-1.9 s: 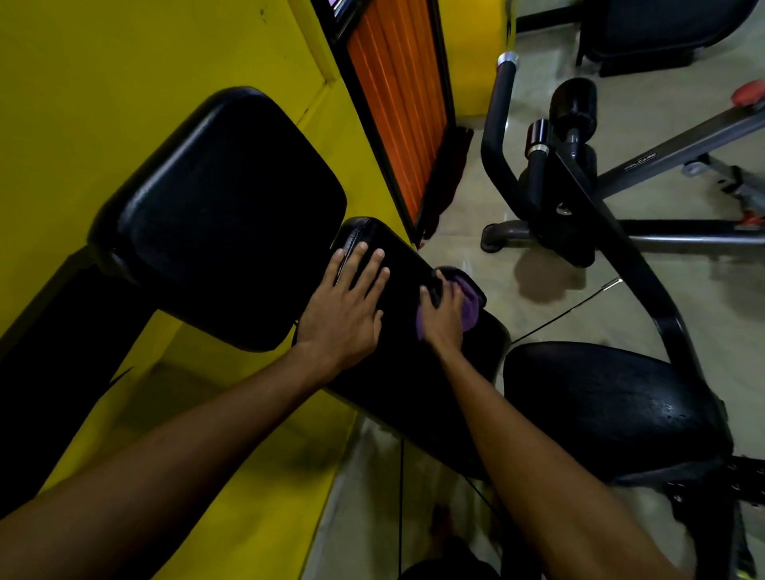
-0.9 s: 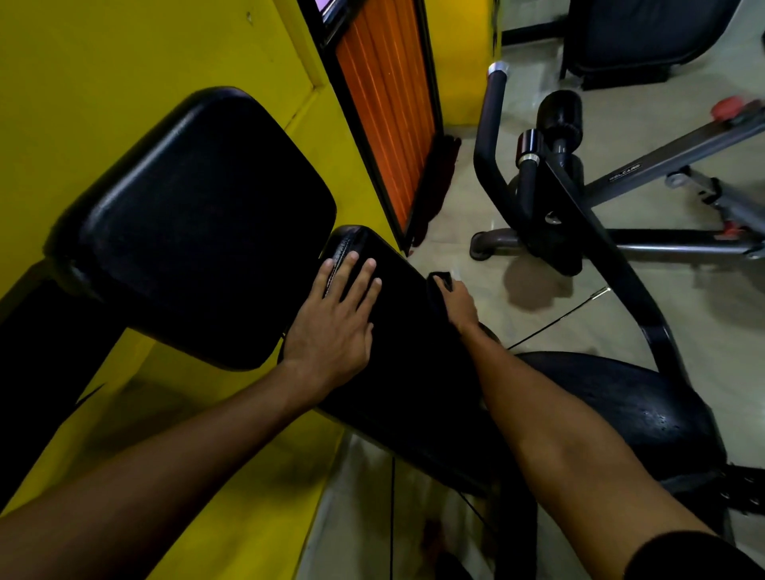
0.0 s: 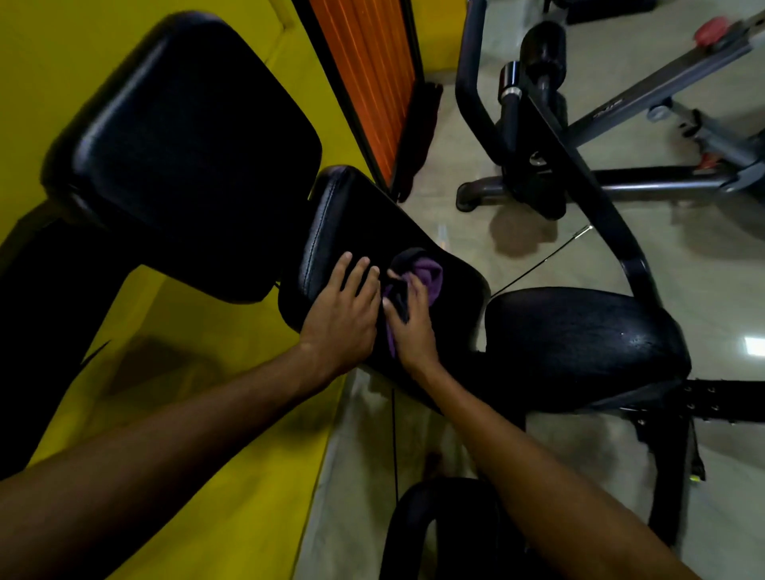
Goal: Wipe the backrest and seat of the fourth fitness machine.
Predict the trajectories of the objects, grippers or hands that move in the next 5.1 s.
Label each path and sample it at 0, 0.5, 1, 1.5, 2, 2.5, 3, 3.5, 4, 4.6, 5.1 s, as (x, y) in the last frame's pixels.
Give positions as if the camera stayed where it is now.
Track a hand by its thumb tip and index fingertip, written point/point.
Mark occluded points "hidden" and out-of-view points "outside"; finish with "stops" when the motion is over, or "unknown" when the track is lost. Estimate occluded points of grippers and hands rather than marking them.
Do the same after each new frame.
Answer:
purple and black cloth: (414, 287) (416, 308) (429, 330) (416, 348) (447, 351) (433, 324) (450, 275) (464, 272) (482, 295) (487, 291) (469, 259)
left hand: (381, 313)/(382, 268) (386, 313)/(386, 268) (388, 312)/(387, 269) (386, 311)/(386, 269) (390, 312)/(390, 268) (408, 301)/(407, 264) (422, 286)/(424, 250) (425, 278)/(429, 247) (434, 268)/(438, 237) (444, 269)/(446, 239) (445, 271)/(448, 240)
right hand: (382, 303)/(400, 281) (383, 329)/(393, 297) (396, 335)/(414, 307) (379, 384)/(401, 326) (420, 359)/(433, 329) (410, 341)/(414, 314) (423, 271)/(430, 252) (435, 267)/(442, 250) (462, 280)/(474, 272) (472, 283)/(485, 279) (449, 258)/(446, 251)

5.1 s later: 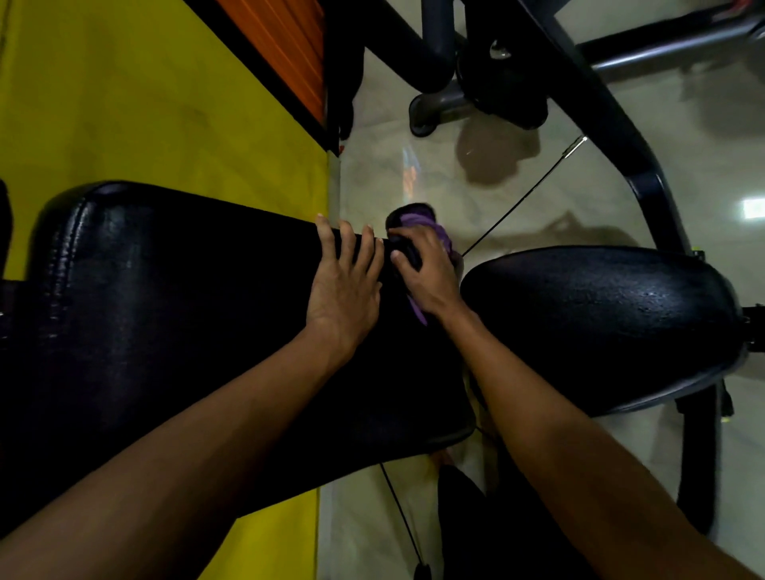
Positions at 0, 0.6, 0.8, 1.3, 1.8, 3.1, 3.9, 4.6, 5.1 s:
purple and black cloth: (420, 244) (422, 245) (432, 286) (419, 331) (429, 369) (437, 437) (477, 405) (498, 312) (512, 312)
left hand: (384, 278)/(380, 228) (384, 277)/(379, 228) (385, 284)/(381, 235) (389, 349)/(389, 296) (389, 350)/(391, 297) (412, 414)/(412, 363) (447, 385)/(432, 350) (475, 334)/(463, 319) (477, 326)/(463, 303)
right hand: (389, 252)/(386, 237) (404, 240)/(406, 238) (385, 300)/(397, 274) (385, 359)/(393, 323) (391, 389)/(398, 351) (410, 426)/(421, 405) (462, 419)/(462, 374) (479, 333)/(472, 303) (494, 334)/(478, 307)

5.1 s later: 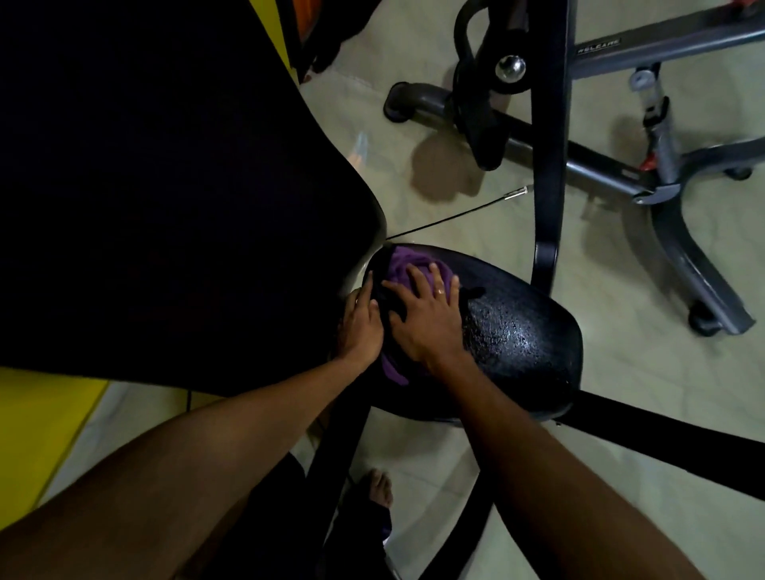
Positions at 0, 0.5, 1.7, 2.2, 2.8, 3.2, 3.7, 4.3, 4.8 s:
purple and black cloth: (414, 299) (442, 274) (455, 283) (456, 320) (443, 341) (473, 376) (444, 360) (479, 332) (484, 320)
left hand: (374, 300)/(370, 272) (382, 290)/(370, 261) (380, 294)/(368, 267) (365, 325)/(360, 297) (365, 325)/(358, 296) (367, 324)/(360, 295) (385, 335)/(384, 301) (406, 336)/(402, 304) (437, 336)/(428, 298)
right hand: (388, 312)/(384, 281) (403, 276)/(410, 245) (414, 293)/(430, 259) (423, 332)/(437, 292) (396, 368)/(420, 318) (450, 432)/(453, 370) (424, 381)/(434, 339) (464, 334)/(473, 300) (458, 322)/(467, 290)

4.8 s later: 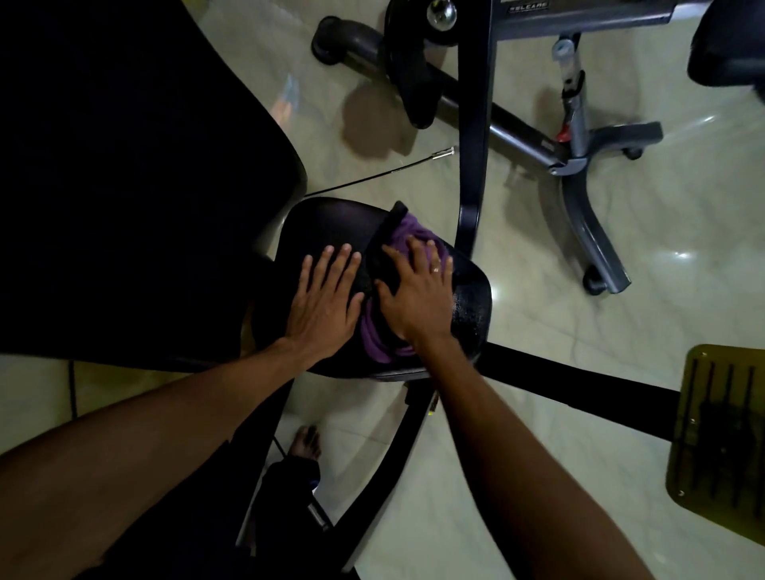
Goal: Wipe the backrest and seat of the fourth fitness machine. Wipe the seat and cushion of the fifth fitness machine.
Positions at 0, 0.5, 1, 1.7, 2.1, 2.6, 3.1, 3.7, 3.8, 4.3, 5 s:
purple and black cloth: (404, 277) (442, 276) (448, 309) (451, 337) (444, 356) (454, 296) (453, 295) (492, 313) (504, 324) (643, 425) outside
left hand: (357, 294)/(349, 255) (399, 299)/(397, 264) (404, 299)/(403, 262) (402, 298)/(400, 263) (401, 297)/(399, 262) (398, 299)/(400, 261) (396, 299)/(400, 263) (425, 351)/(411, 317) (440, 364)/(426, 330) (571, 426)/(542, 386) outside
right hand: (379, 280)/(389, 248) (413, 257)/(433, 231) (457, 265)/(488, 259) (486, 317)/(508, 329) (453, 337)/(478, 345) (443, 276)/(462, 258) (428, 281)/(460, 246) (476, 368)/(471, 314) (498, 377)/(486, 327) (644, 440)/(623, 376) outside

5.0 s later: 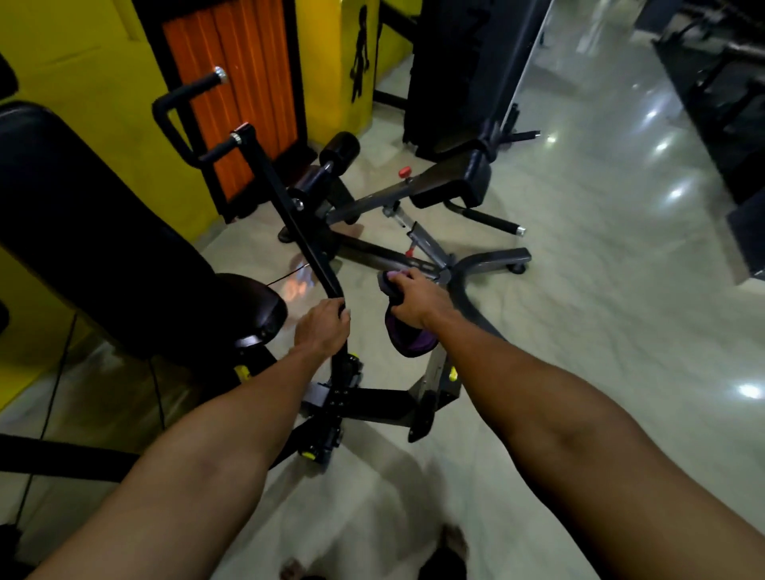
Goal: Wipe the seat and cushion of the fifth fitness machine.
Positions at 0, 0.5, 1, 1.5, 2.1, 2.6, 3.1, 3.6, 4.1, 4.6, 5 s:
purple and black cloth: (408, 321) (525, 305) (546, 240) (540, 199) (499, 178) (472, 169) (470, 162) (474, 164) (475, 177) (479, 174) (474, 167)
left hand: (345, 308)/(342, 299) (483, 280)/(471, 272) (511, 219)/(499, 217) (508, 176)/(496, 177) (470, 167)/(461, 169) (451, 170)/(452, 169) (456, 164)/(454, 160) (459, 162)/(455, 161) (463, 159)/(456, 160) (461, 161)/(457, 159) (458, 165)/(456, 159)
right hand: (393, 306)/(390, 275) (517, 291)/(509, 260) (540, 230)/(536, 206) (534, 187)/(532, 168) (491, 168)/(494, 156) (467, 165)/(476, 167) (467, 152)/(474, 147) (470, 155)/(475, 148) (473, 163)/(489, 165) (479, 159)/(494, 166) (474, 155)/(485, 155)

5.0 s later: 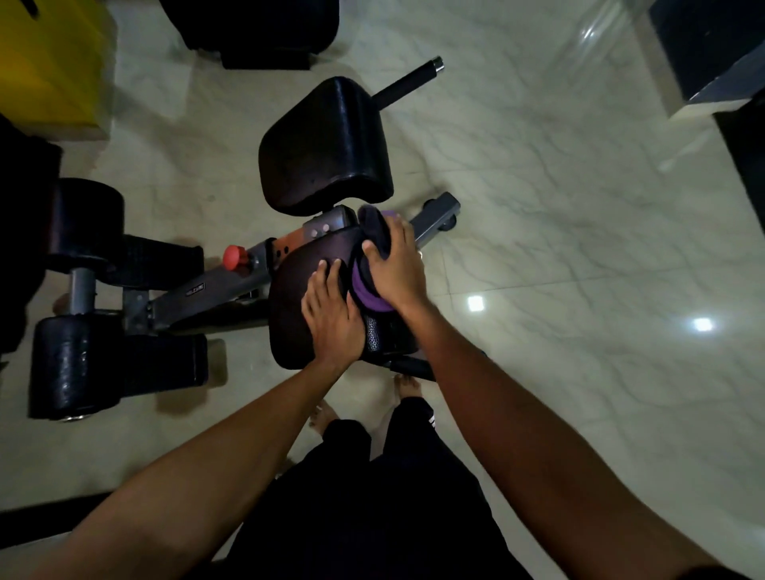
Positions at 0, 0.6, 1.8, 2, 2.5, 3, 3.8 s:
purple and black cloth: (377, 265) (362, 262) (314, 268) (301, 296) (281, 303) (293, 289) (335, 304)
left hand: (347, 292)/(334, 262) (326, 293)/(307, 274) (292, 328)/(274, 327) (287, 330)/(270, 328) (291, 332)/(267, 332) (290, 327)/(270, 329) (281, 324)/(267, 322)
right hand: (366, 244)/(385, 220) (343, 266)/(337, 231) (301, 269)/(277, 261) (299, 310)/(271, 304) (267, 314)/(255, 312) (287, 301)/(264, 291) (329, 314)/(300, 298)

